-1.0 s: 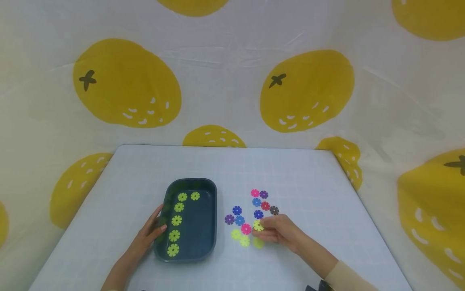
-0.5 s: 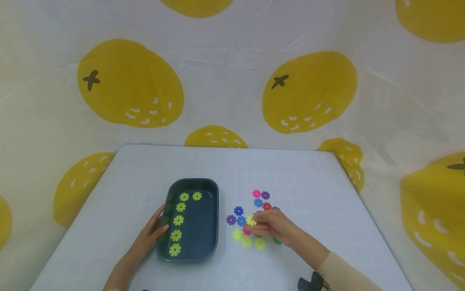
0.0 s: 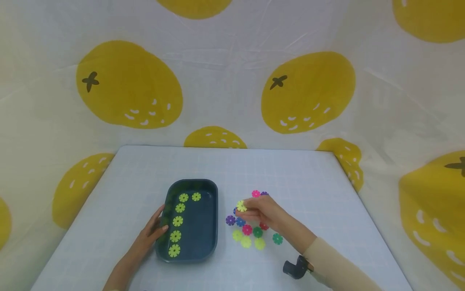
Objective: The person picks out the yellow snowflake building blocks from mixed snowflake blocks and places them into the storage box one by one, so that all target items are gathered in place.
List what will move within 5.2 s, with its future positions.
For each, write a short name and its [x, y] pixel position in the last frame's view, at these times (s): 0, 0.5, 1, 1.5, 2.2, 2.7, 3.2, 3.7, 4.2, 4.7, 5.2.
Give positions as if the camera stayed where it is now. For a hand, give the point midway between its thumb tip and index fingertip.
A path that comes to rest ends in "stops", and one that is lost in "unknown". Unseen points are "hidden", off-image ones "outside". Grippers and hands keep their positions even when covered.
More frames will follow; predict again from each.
yellow snowflake block: [242, 206] [224, 197] [217, 196] [200, 195] [193, 194] [192, 205] stops
right hand: [239, 205] [222, 197] [215, 195] [198, 194] [191, 192] [191, 206] [196, 203] [202, 192] [240, 203] [237, 236] [236, 240]

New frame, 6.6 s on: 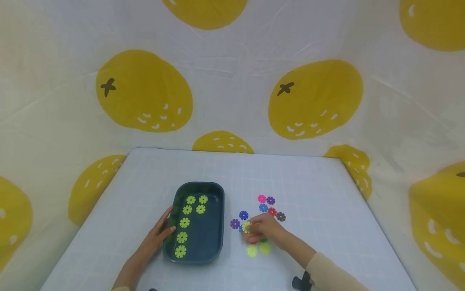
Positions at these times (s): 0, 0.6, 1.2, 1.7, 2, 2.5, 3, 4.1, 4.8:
yellow snowflake block: [246, 226] [255, 219] [259, 211] [252, 208] [246, 205] [234, 203] [226, 202] [197, 196] [197, 206]
right hand: [245, 229] [255, 219] [258, 210] [251, 205] [245, 203] [232, 203] [223, 203] [193, 198] [194, 207]

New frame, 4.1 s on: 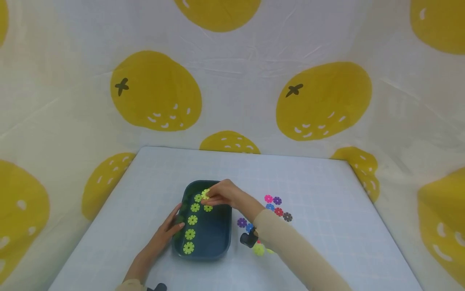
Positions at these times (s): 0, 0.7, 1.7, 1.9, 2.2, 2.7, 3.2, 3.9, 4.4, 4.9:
yellow snowflake block: [206, 194] [206, 204] [208, 220] stops
right hand: [202, 196] [203, 205] [208, 221] [211, 217] [212, 213] [233, 215] [262, 245] [256, 252] [258, 252] [260, 254]

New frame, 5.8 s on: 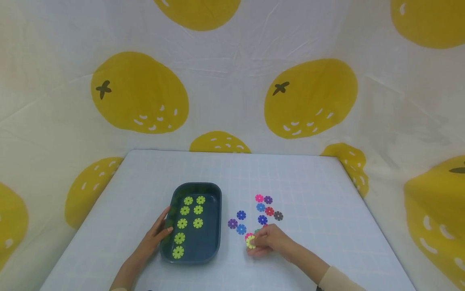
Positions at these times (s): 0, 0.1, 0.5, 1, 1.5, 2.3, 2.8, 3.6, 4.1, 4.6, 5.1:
yellow snowflake block: [251, 242] [250, 239] [248, 235] [237, 228] [221, 220] [199, 214] [195, 219] [197, 229] [198, 235] stops
right hand: [249, 246] [249, 243] [246, 237] [234, 230] [217, 223] [196, 218] [191, 223] unknown

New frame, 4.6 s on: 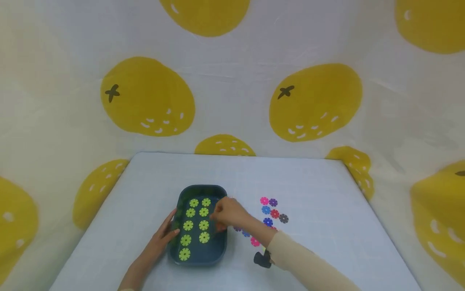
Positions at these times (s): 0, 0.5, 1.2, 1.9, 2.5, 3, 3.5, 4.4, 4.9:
right hand: [213, 222] [267, 239] [265, 255] [265, 255] [265, 255] [267, 254] [268, 257] [266, 250] [264, 246]

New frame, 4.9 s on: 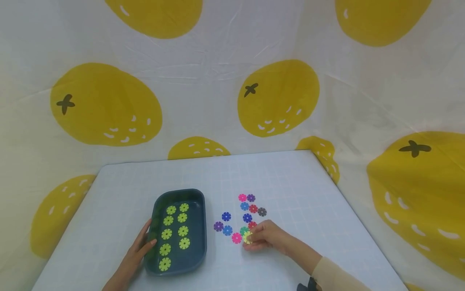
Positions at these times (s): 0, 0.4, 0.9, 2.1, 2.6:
yellow snowflake block: [247, 237] [239, 233] [212, 224] [182, 250] [185, 257]
right hand: [245, 242] [236, 235] [207, 228] [180, 254] [183, 260]

